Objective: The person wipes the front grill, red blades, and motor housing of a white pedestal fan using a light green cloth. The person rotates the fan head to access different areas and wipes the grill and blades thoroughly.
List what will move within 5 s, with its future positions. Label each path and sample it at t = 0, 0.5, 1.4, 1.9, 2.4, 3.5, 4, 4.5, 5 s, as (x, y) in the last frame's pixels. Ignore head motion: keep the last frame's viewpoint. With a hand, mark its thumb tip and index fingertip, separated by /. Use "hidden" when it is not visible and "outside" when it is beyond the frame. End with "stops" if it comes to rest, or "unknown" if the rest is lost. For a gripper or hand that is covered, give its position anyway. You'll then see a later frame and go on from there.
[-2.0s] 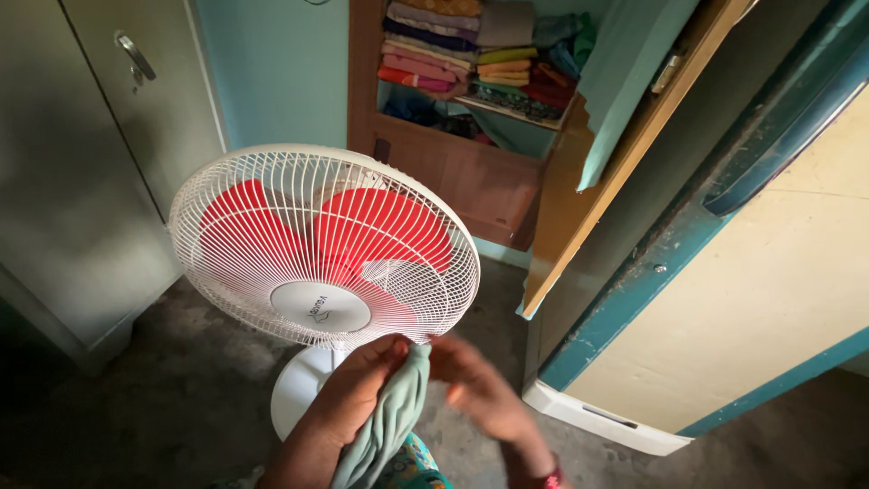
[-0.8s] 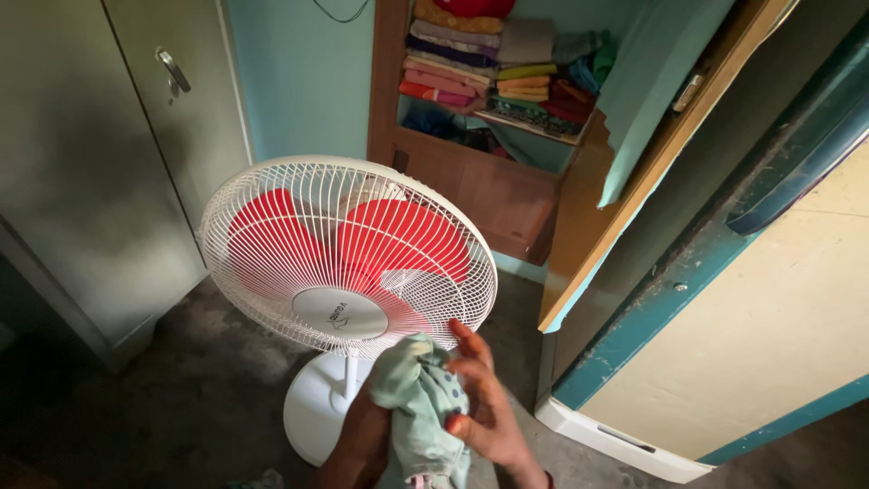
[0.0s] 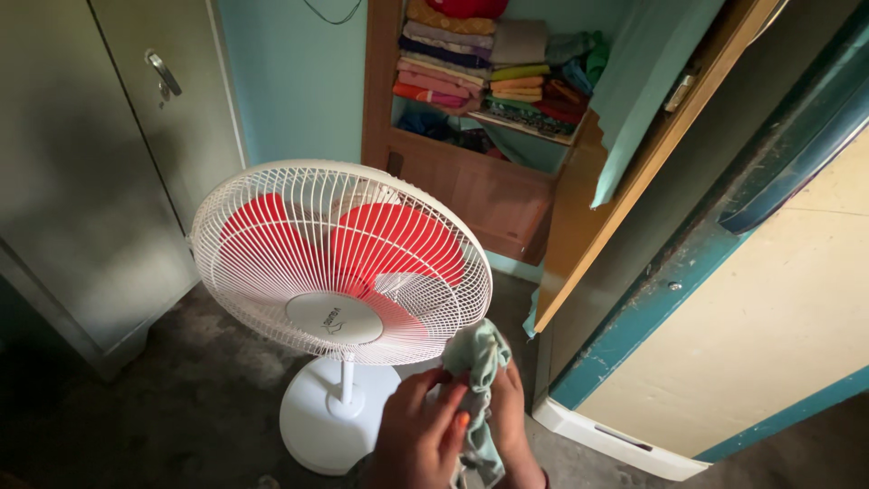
light green cloth: (477, 387) (491, 362) (434, 349) (474, 312) (467, 304) (459, 322) (434, 325) (423, 331) (461, 330)
left hand: (464, 423)/(463, 383) (438, 338)/(447, 294) (433, 212)/(392, 188) (430, 212)/(389, 190) (429, 212)/(387, 192) (427, 212)/(383, 192) (425, 213)/(382, 191) (420, 221)/(386, 191) (411, 221)/(379, 190)
right hand: (487, 351)/(473, 329) (513, 317)/(531, 279) (385, 346)/(370, 318) (440, 304)/(454, 268) (456, 322)/(490, 289) (428, 319)/(429, 276) (432, 326)/(434, 303) (409, 344)/(397, 320) (461, 340)/(468, 309)

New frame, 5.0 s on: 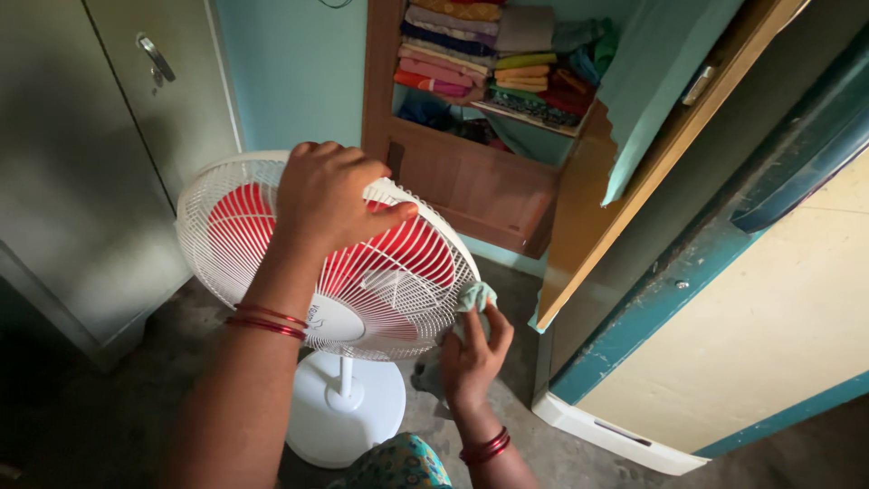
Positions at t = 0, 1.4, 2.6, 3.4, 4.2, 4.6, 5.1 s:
light green cloth: (462, 323) (465, 344) (456, 324) hidden (406, 402) (395, 385) (367, 422)
white pedestal fan with red blades: (331, 264) (329, 265) (323, 270) (328, 285) (328, 317) (321, 303) (287, 316)
left hand: (413, 213)/(380, 180) (395, 236)/(373, 193) (374, 270)/(362, 216) (347, 278)/(345, 223) (266, 263)/(247, 196) (261, 228)/(253, 166) (202, 217)/(198, 179)
right hand: (461, 334)/(469, 302) (464, 314)/(473, 311) (400, 289)/(398, 280) (390, 337)/(386, 332) (386, 322)/(395, 307) (381, 314)/(393, 292) (369, 341)/(380, 320)

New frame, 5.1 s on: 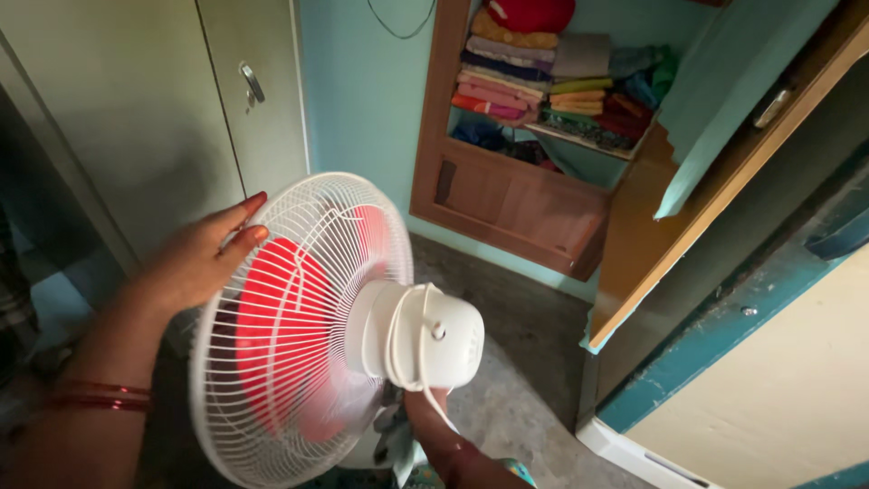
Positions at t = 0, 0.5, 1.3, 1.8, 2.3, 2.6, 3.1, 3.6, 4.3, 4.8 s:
light green cloth: (399, 440) (353, 481) (377, 341) (380, 313) (384, 310) (390, 312) (378, 331) (381, 408) (342, 396) (317, 389)
left hand: (264, 232)/(262, 198) (271, 209)/(271, 199) (256, 218)/(253, 204) (256, 221)/(254, 207) (258, 224)/(255, 209) (306, 245)/(242, 209) (304, 238)/(242, 203) stops
right hand: (404, 359)/(417, 339) (364, 472)/(363, 460) (326, 301)/(300, 282) (332, 243)/(304, 222) (327, 235)/(296, 207) (339, 284)/(312, 261) (336, 300)/(316, 289) (314, 449)/(306, 425) (347, 424)/(336, 395) (275, 439)/(250, 414)

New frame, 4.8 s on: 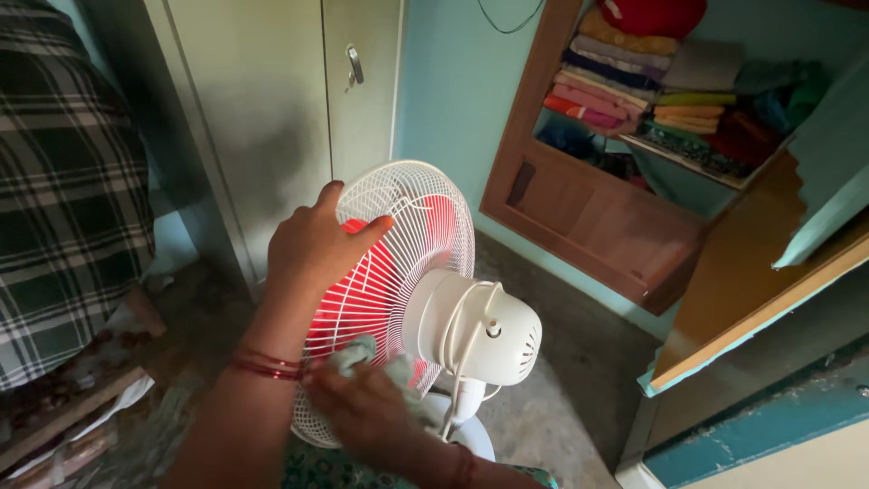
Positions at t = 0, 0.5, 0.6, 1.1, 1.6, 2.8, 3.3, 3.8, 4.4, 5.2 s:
light green cloth: (376, 372) (356, 374) (332, 362) (361, 353) (387, 371) (308, 390) (392, 399) (352, 424) (333, 425) (382, 344)
white pedestal fan with red blades: (395, 306) (390, 308) (388, 312) stops
left hand: (391, 222)/(336, 186) (392, 229)/(333, 186) (379, 242)/(333, 192) (305, 278)/(308, 241) (301, 278)/(305, 244) (308, 276)/(297, 248) (346, 314)/(279, 256) (343, 310)/(274, 257) (342, 312)/(271, 260) (340, 319)/(271, 268)
right hand: (331, 411)/(314, 383) (318, 428)/(303, 390) (321, 409)/(302, 373) (360, 388)/(354, 329) (380, 380)/(387, 335) (320, 448)/(295, 417) (393, 417)/(390, 385) (359, 441)/(346, 425) (344, 442)/(328, 422) (382, 372)/(380, 321)

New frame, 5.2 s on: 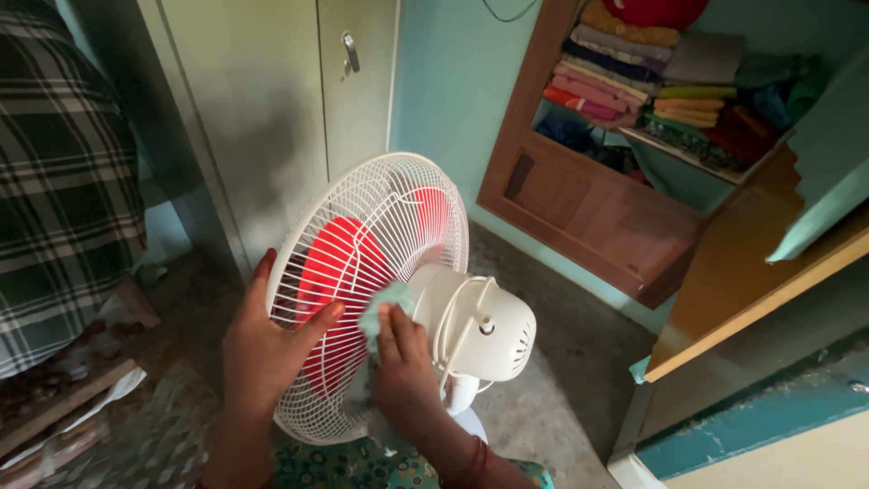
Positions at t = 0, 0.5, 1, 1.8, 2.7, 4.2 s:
light green cloth: (382, 333) (380, 274) (405, 364) (422, 326) (406, 267) (401, 174)
right hand: (381, 361)/(380, 310) (388, 274)/(385, 222) (405, 316)/(405, 284) (431, 253)/(414, 214) (399, 199)/(364, 169) (404, 172)/(368, 176)

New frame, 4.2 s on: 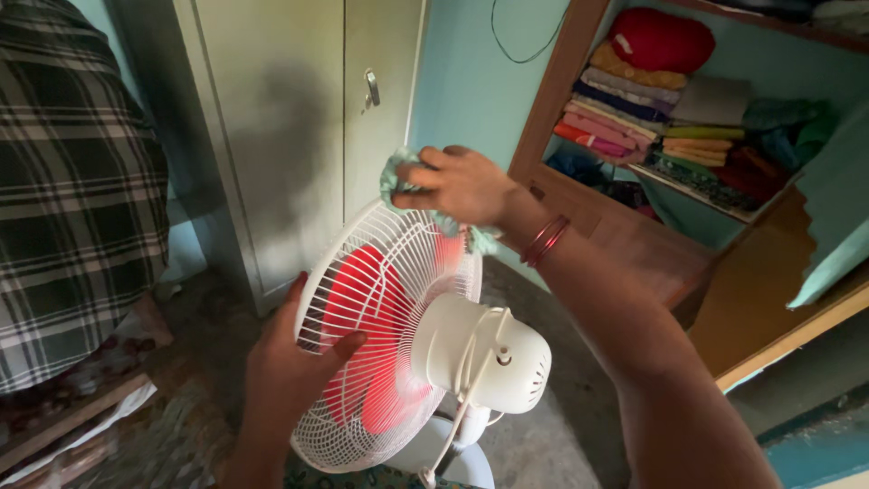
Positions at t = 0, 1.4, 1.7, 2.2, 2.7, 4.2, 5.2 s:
light green cloth: (428, 201) (457, 314) (614, 338) (532, 365) (542, 379) (529, 382) (553, 398)
left hand: (362, 336)/(300, 278) (364, 333)/(309, 273) (366, 327)/(295, 265) (528, 342)/(516, 304) (531, 342)/(524, 311) (516, 332)/(513, 305) (520, 339)/(518, 310)
right hand: (430, 199)/(396, 201) (475, 349)/(446, 317) (641, 313)/(629, 300) (537, 383)/(545, 359) (526, 403)/(525, 374) (535, 326)/(530, 319) (550, 322)/(533, 317)

